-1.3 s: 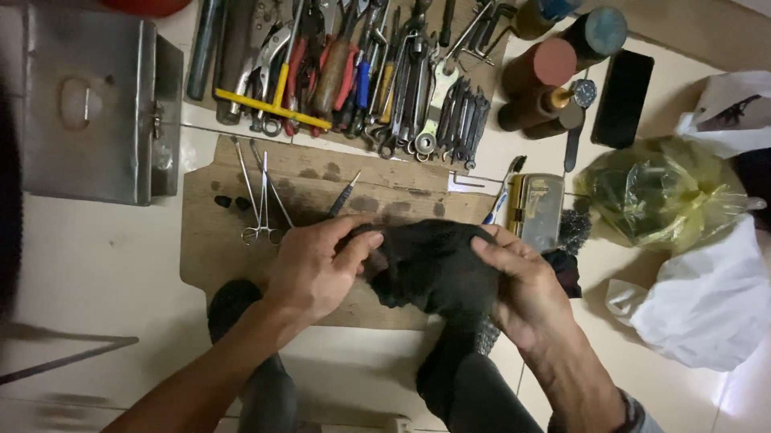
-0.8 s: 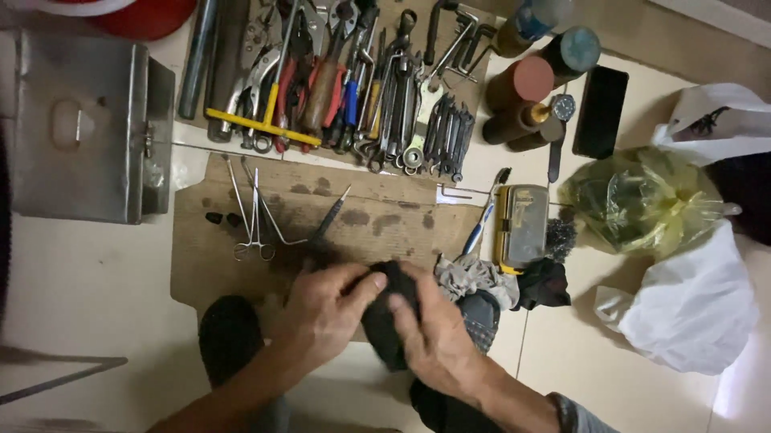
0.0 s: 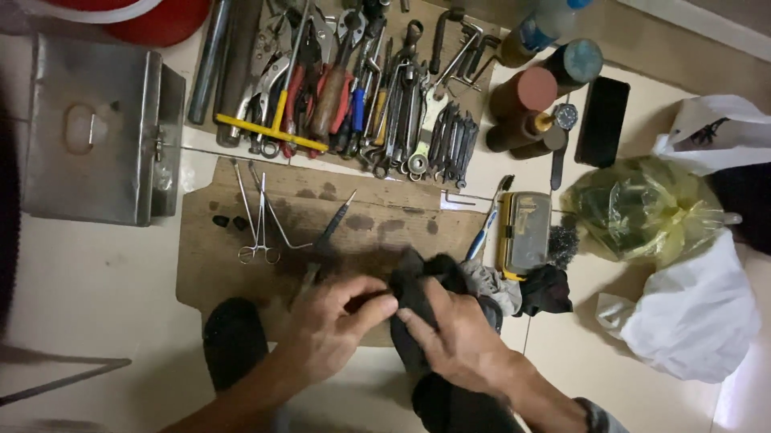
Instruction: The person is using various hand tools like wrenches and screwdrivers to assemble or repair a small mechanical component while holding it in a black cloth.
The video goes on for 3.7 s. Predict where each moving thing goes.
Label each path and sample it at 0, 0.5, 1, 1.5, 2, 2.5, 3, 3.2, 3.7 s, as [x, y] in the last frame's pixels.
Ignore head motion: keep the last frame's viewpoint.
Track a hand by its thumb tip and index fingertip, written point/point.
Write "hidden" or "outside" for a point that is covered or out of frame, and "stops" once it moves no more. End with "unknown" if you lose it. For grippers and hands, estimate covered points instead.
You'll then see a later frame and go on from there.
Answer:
black cloth: [422, 301] [405, 340] [419, 347] [414, 306] [399, 327] [411, 347] [410, 330] [420, 359] [422, 322]
bent dark metal rod: [376, 296] [377, 299] [379, 302] [366, 289] [370, 299] [375, 310] [364, 286] [369, 296] [360, 279]
left hand: [391, 299]/[393, 295] [388, 331]/[386, 317] [380, 309]/[390, 306] [367, 291]/[359, 307] [378, 306]/[367, 322] [383, 317]/[388, 316] [354, 287]/[349, 301] [352, 297]/[362, 292] [348, 277]/[342, 295]
right hand: [403, 314]/[419, 307] [398, 333]/[409, 323] [420, 317]/[414, 336] [393, 332]/[412, 325] [401, 338]/[417, 331] [406, 317]/[408, 330] [395, 331]/[414, 331] [413, 332]/[413, 336] [397, 324]/[413, 322]

